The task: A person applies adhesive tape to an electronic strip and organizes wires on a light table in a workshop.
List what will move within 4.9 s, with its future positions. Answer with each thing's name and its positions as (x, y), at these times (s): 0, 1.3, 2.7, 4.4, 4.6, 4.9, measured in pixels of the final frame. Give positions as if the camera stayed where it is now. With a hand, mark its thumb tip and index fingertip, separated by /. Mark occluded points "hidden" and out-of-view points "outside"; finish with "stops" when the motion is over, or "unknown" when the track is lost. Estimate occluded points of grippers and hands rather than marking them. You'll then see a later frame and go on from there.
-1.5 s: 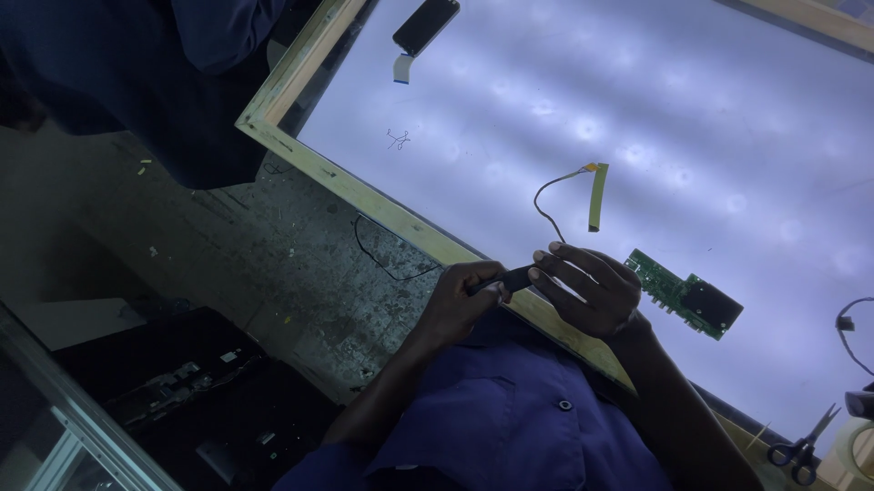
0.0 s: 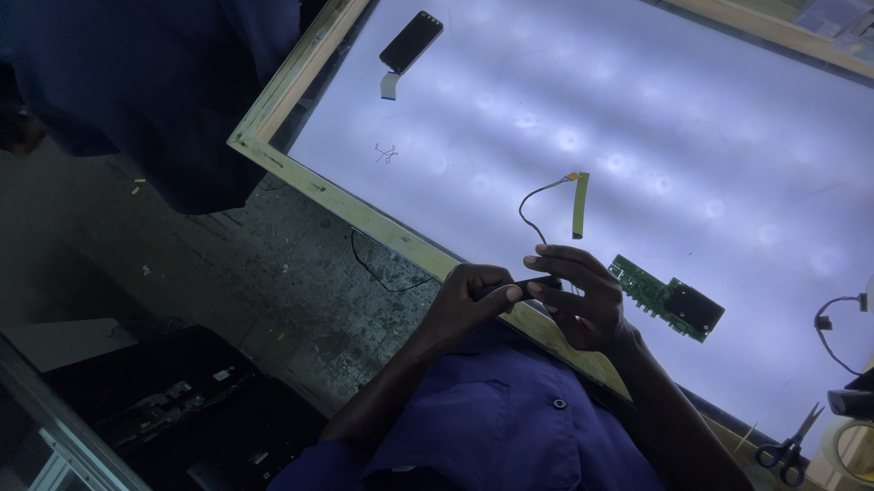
black tape roll with pale green sides: (526, 288) (511, 268) (590, 300) hidden hidden hidden
green circuit board: (666, 297) (666, 297) (666, 297) (666, 297) (666, 297) (687, 294)
left hand: (523, 288)/(512, 310) (532, 301)/(515, 295) (575, 254)/(602, 257) (571, 274)/(568, 271) (571, 245)/(572, 239) (572, 240)/(576, 233)
right hand: (547, 305)/(525, 290) (566, 274)/(573, 280) (622, 311)/(604, 293) unknown

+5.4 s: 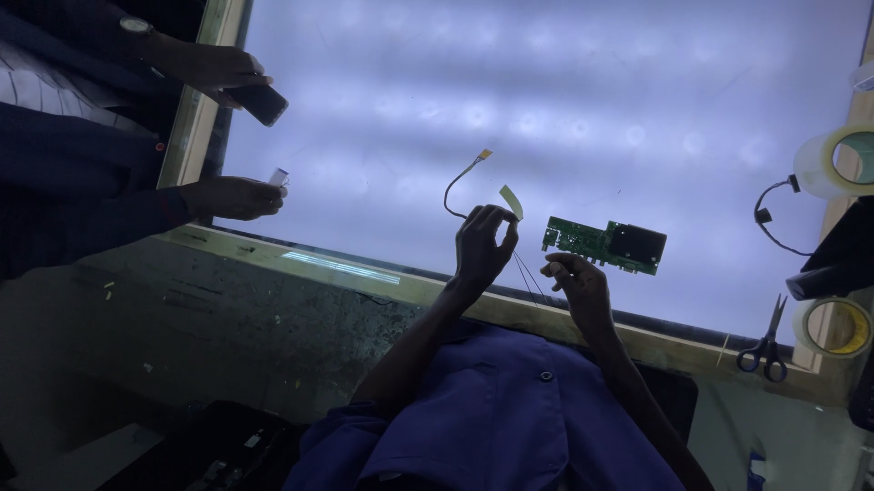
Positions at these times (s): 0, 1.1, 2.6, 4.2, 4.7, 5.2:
strip of black adhesive tape: (512, 205) (555, 265) (558, 284) (554, 300) (564, 294) (630, 301)
yellow tape backing strip: (512, 203) (554, 263) (556, 280) (481, 249) (449, 242) hidden
left hand: (512, 225)/(515, 224) (557, 300)/(556, 288) (559, 310)/(557, 306) (442, 228)/(427, 226) (401, 220)/(387, 219) unknown
right hand: (554, 266)/(547, 258) (562, 298)/(548, 306) (563, 310)/(557, 325) (591, 326)/(579, 341) (612, 332)/(599, 344) (655, 322)/(635, 330)

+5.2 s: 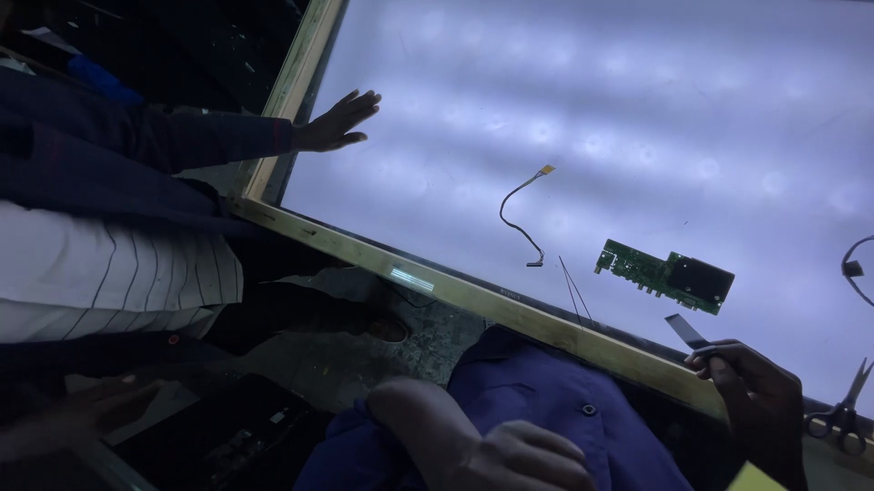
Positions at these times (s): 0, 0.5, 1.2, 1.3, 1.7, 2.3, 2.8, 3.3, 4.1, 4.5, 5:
strip of black adhesive tape: (690, 336) (672, 356) (647, 363) (638, 366) (654, 375) (658, 367) (653, 366) (630, 355) (633, 343) (573, 324) (570, 324)
green circuit board: (665, 276) (665, 276) (665, 276) (665, 276) (665, 276) (665, 276) (665, 276) (671, 274) outside outside outside
right hand: (717, 360)/(692, 366) (674, 370)/(661, 369) (663, 367)/(648, 368) (662, 370)/(646, 369) (669, 378)/(658, 372) (679, 374)/(671, 358) (680, 376)/(679, 351) (684, 312)/(717, 263) outside outside (854, 293)/outside

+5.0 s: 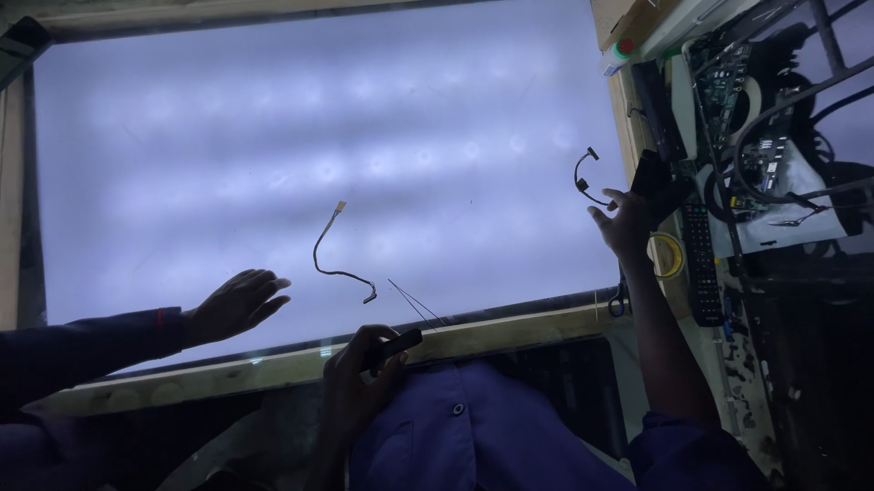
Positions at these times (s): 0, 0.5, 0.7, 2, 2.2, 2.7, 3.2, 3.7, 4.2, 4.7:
strip of black adhesive tape: (399, 344) (405, 338) (410, 339) (398, 327) (392, 330) (409, 316) (417, 309) (409, 311) (407, 309) (409, 303)
thin cable with orange connector: (317, 265) (317, 265) (317, 265) (315, 319) (320, 313) (342, 301) (353, 294) stops
short black cable with connectors: (582, 185) (714, 176) (821, 183) (590, 103) (593, 119) (741, 158) (646, 136) stops
black remote control: (669, 199) (669, 199) (669, 199) (669, 199) (669, 199) (669, 199) (669, 199) (671, 200) (671, 193) (783, 184)
left hand: (405, 356)/(396, 343) (406, 355)/(399, 339) (413, 353)/(407, 341) (398, 335)/(406, 335) (395, 339)/(402, 335) (412, 325)/(417, 322) (421, 318)/(426, 314) (412, 320)/(417, 313) (410, 320)/(417, 313) (414, 315)/(423, 308)
right hand: (590, 207)/(604, 190) (791, 163)/(781, 169) outside (639, 139)/(624, 126) (660, 139)/(658, 134) (783, 159)/(773, 145) (698, 234)/(697, 209) (627, 240)/(645, 210) (642, 241)/(642, 207) (793, 195)/(788, 198)

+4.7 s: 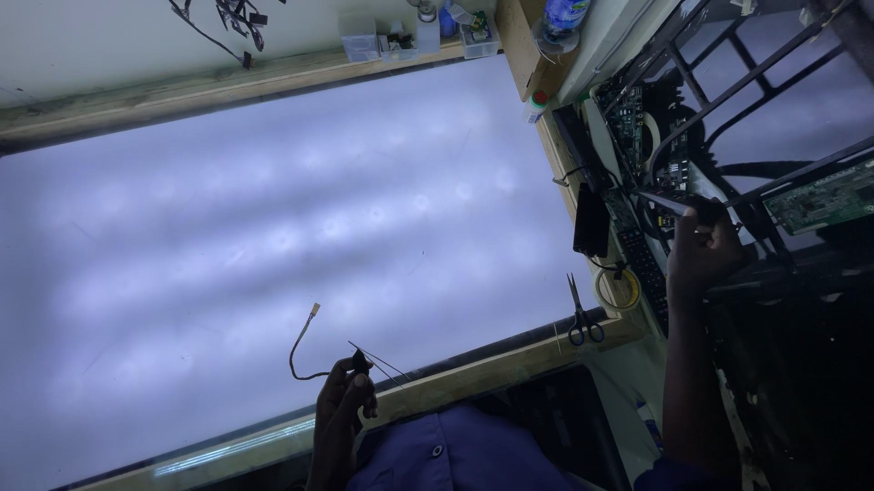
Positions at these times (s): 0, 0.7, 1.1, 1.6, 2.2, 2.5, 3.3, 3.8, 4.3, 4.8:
strip of black adhesive tape: (359, 364) (357, 371) (342, 378) (305, 400) (324, 375) (329, 374) (323, 380) (328, 376) (327, 379) (352, 366)
black remote control: (679, 203) (705, 147) (652, 194) hidden hidden hidden hidden hidden hidden hidden
black remote control with red buttons: hidden hidden hidden (533, 269) (611, 201) (704, 151) (674, 118) (673, 101) (669, 94) hidden
left hand: (363, 375)/(374, 367) (362, 381)/(368, 374) (345, 388)/(354, 377) (310, 410)/(319, 400) (329, 386)/(338, 377) (332, 386)/(344, 376) (328, 391)/(338, 381) (334, 389)/(343, 379) (331, 390)/(341, 380) (354, 376)/(365, 371)
right hand: (694, 210)/(691, 213) (715, 166)/(700, 151) (489, 231)/(486, 208) (484, 296)/(471, 289) (610, 235)/(617, 226) (677, 176)/(679, 180) (680, 159)/(712, 132) (687, 132)/(682, 128) (661, 168)/(691, 144) (591, 284)/(597, 253)

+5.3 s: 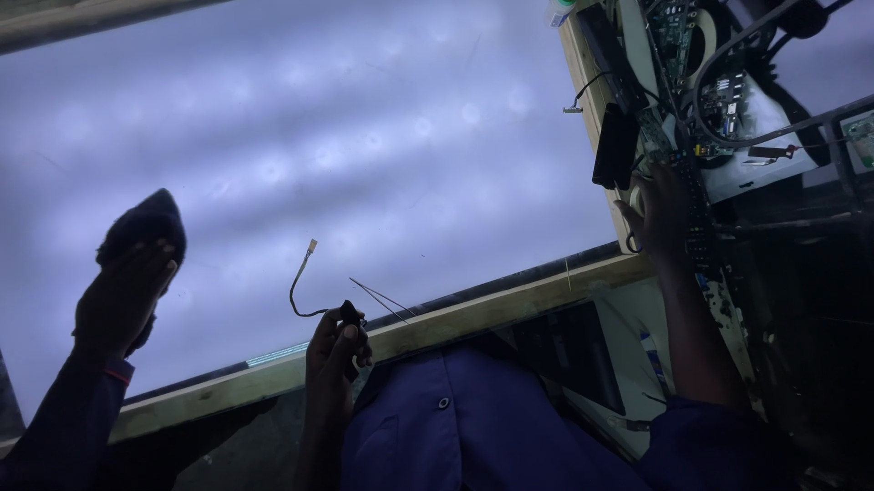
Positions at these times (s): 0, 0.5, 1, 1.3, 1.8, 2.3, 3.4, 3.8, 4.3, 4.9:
strip of black adhesive tape: (350, 315) (356, 317) (355, 325) (357, 325) (352, 324) (309, 333) (310, 397) (316, 450) (449, 485) outside
thin cable with orange connector: (292, 306) (298, 302) (296, 307) (293, 309) (291, 311) (281, 317) (301, 312) (360, 354) (466, 479) outside
flat black phone: (616, 146) (616, 146) (616, 146) (615, 147) (629, 150) (636, 155) stops
black tweezers: (380, 297) (380, 297) (380, 297) (380, 297) (380, 297) (380, 297) (322, 316) (383, 373) outside outside
thin wooden toothpick: (568, 273) (568, 267) (577, 247) hidden hidden hidden hidden hidden hidden hidden
left hand: (353, 327)/(363, 319) (362, 330)/(367, 322) (357, 335)/(367, 325) (363, 336)/(369, 329) (359, 336)/(365, 328) (308, 342)/(322, 331) (65, 253)/(68, 238) (311, 466)/(331, 440) outside/(462, 476) outside
right hand: (613, 200)/(633, 177) (562, 272)/(577, 266) (583, 247)/(581, 248) (599, 203)/(586, 175) (633, 192)/(630, 171) (464, 262)/(464, 252) (339, 322)/(343, 315) (387, 386)/(386, 377) outside outside

